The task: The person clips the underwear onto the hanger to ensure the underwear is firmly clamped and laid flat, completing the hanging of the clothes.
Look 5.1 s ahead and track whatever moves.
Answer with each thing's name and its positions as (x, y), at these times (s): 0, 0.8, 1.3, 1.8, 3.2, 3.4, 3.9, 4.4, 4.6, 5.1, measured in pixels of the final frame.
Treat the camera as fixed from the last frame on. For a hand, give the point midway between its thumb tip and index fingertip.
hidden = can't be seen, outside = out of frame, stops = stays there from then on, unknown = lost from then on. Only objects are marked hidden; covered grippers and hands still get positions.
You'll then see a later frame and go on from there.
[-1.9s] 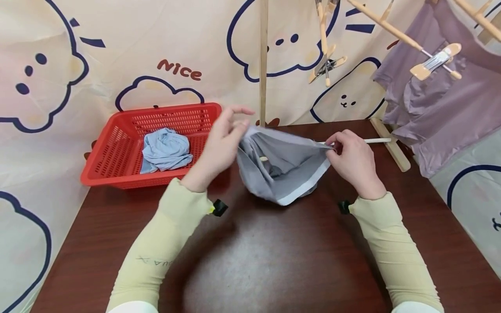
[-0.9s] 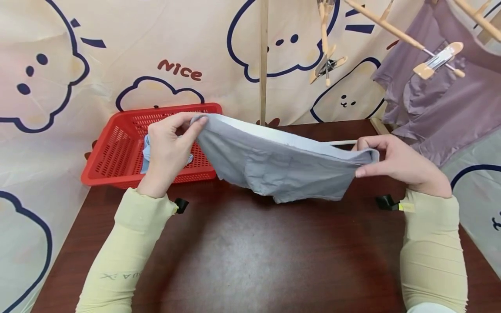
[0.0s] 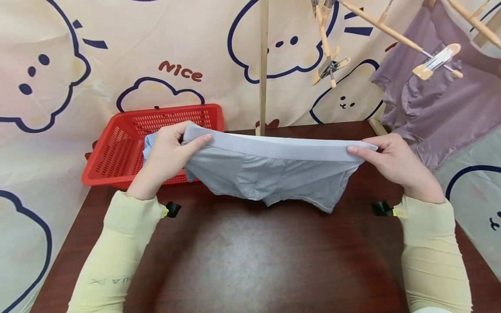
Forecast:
gray boxer briefs: (272, 170) (225, 164) (240, 227) (263, 224) (282, 239) (280, 233) (282, 225) (283, 220) stops
left hand: (202, 136) (153, 95) (259, 139) (291, 142) (260, 201) (251, 185) (257, 197) (264, 203) (266, 240) (264, 247)
right hand: (343, 151) (316, 203) (295, 257) (299, 249) (298, 198) (297, 191) (282, 185) (283, 195) (289, 209) (308, 199)

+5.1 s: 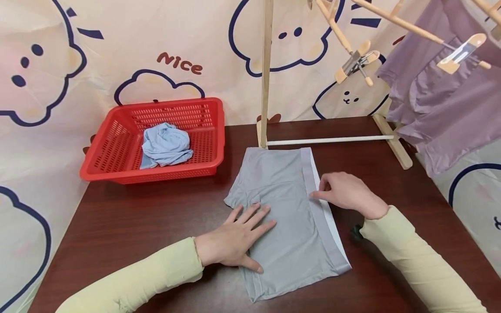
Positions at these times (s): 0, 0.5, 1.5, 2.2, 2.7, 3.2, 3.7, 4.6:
gray boxer briefs: (285, 219) (287, 218) (295, 216) (293, 215) (295, 212) (290, 220) stops
right hand: (310, 197) (310, 198) (319, 206) (338, 224) (342, 233) (329, 247) (317, 198) (317, 188)

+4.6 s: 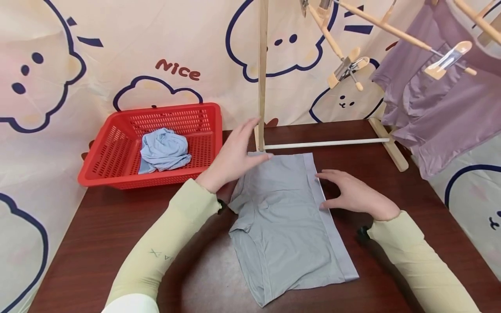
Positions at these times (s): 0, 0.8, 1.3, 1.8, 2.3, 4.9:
left hand: (262, 137) (259, 97) (261, 83) stops
right hand: (314, 191) (332, 162) (339, 141) (363, 95) (395, 23) unknown

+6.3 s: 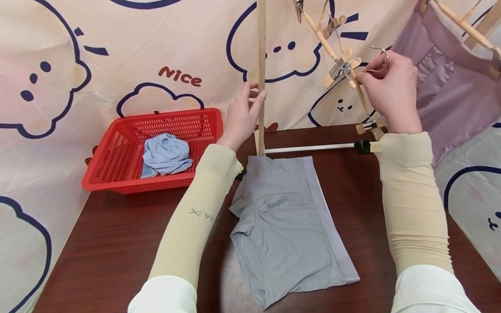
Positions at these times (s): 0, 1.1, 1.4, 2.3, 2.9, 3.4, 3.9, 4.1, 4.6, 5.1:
wooden clip hanger: (357, 83) (345, 107) (340, 122) (338, 144) (332, 160) (330, 178) (328, 198) (329, 200) (333, 202) (333, 202)
left hand: (259, 90) (259, 89) (260, 89) (255, 109) (269, 172) (264, 197) (263, 199) unknown
right hand: (355, 72) (348, 105) (344, 120) (340, 141) (338, 160) (335, 178) (334, 197) (332, 198) (340, 191) (344, 189)

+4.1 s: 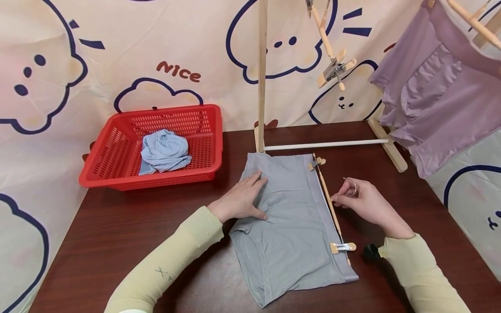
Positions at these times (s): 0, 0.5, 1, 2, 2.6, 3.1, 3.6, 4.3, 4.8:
right hand: (332, 197) (340, 190) (344, 187) (325, 158) (319, 162) (321, 160) (320, 156) stops

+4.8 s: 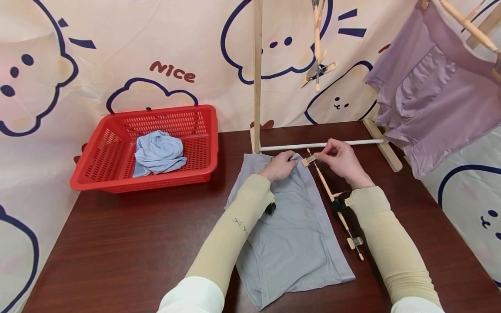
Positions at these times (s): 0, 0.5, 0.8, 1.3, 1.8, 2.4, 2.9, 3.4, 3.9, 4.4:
gray boxer briefs: (283, 223) (283, 224) (283, 223) (285, 220) (282, 216) stops
wooden clip hanger: (332, 197) (328, 197) (329, 195) (326, 195) (322, 191) stops
left hand: (293, 161) (291, 157) (284, 161) (272, 155) (269, 153) (279, 159) (295, 186) (309, 237) (317, 262) (327, 267)
right hand: (314, 156) (309, 156) (311, 154) (311, 157) (307, 157) (314, 156) (325, 167) (338, 204) (340, 226) (332, 229)

